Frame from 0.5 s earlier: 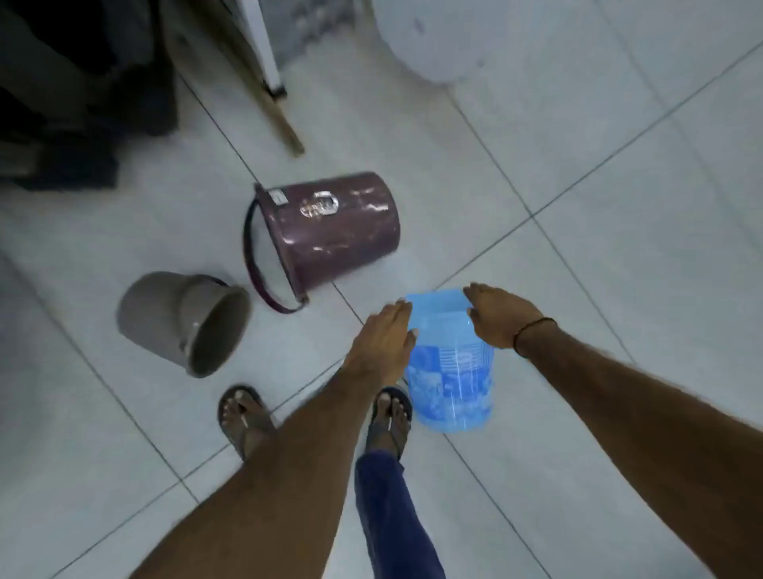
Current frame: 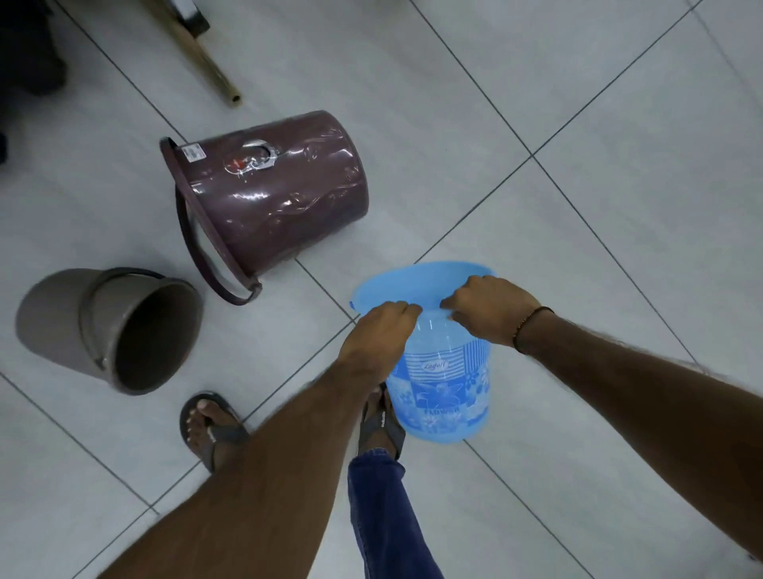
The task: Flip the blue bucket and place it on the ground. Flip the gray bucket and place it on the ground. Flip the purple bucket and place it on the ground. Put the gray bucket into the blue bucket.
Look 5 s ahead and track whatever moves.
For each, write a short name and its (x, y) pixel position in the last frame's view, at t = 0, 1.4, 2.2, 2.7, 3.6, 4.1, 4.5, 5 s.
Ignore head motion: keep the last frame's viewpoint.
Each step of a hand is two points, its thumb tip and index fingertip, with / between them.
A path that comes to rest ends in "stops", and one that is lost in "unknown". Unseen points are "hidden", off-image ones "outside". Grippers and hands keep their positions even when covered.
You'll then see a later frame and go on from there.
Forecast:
blue plastic bucket: (434, 351) (465, 300) stops
small gray bucket: (110, 327) (110, 327) (45, 306) (71, 341) (85, 346) (85, 346) (85, 346) (86, 353)
large purple bucket: (268, 197) (268, 197) (268, 197) (268, 197) (233, 172) (284, 194) (277, 196) (277, 196)
left hand: (396, 333)/(415, 311) (144, 372)/(191, 350) outside/(2, 353) (66, 418)/(78, 400) (227, 236)/(237, 222) (262, 303)/(281, 281) (105, 379)/(83, 343) (69, 447)/(79, 419)
right hand: (455, 313)/(446, 307) (207, 434)/(231, 402) (43, 365)/(47, 360) (94, 378)/(105, 378) (219, 189)/(237, 187) (305, 288)/(300, 287) (147, 336)/(122, 324) (126, 360)/(138, 365)

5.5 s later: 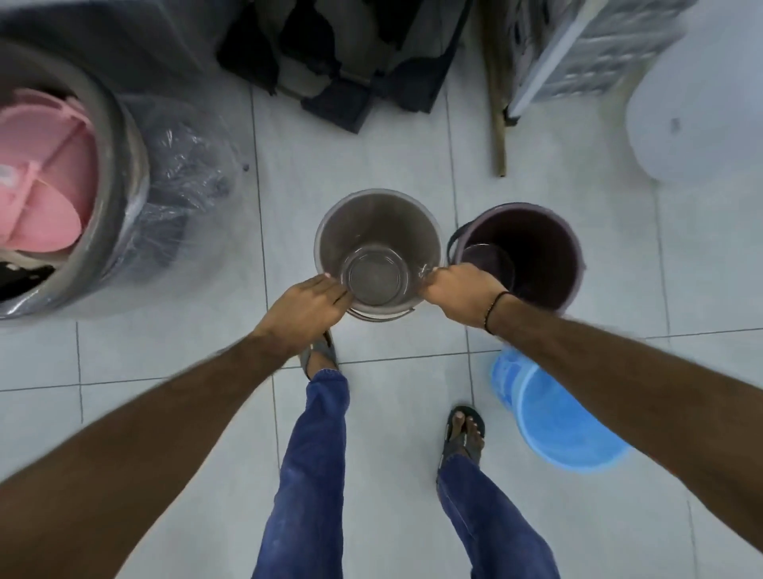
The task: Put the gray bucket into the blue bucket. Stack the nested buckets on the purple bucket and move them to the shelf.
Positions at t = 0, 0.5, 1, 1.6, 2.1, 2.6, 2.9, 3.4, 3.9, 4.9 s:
blue plastic bucket: (560, 418) (560, 418) (560, 418) (548, 407) (676, 421) (548, 275) (513, 277) (512, 260) (481, 211) hidden
small gray bucket: (378, 253) (656, 376) (571, 412) (558, 408) (696, 424) (555, 271) (520, 273) (516, 258) (486, 213) hidden
large purple bucket: (520, 258) (520, 258) (520, 258) (520, 258) (520, 258) (520, 258) (520, 258) (515, 261) (484, 210) hidden
left hand: (312, 323)/(334, 298) (563, 438)/(597, 432) (527, 439)/(537, 433) (537, 372)/(537, 364) (643, 359)/(634, 343) (514, 227)/(506, 212) (478, 242)/(468, 234) (473, 229)/(467, 245) (398, 177)/(398, 202) unknown
right hand: (449, 290)/(429, 295) outside/(699, 461) (610, 479)/(597, 471) (618, 456)/(614, 444) outside (657, 279)/(657, 272) (602, 279)/(595, 278) (579, 265)/(572, 280) (594, 178)/(590, 203) unknown

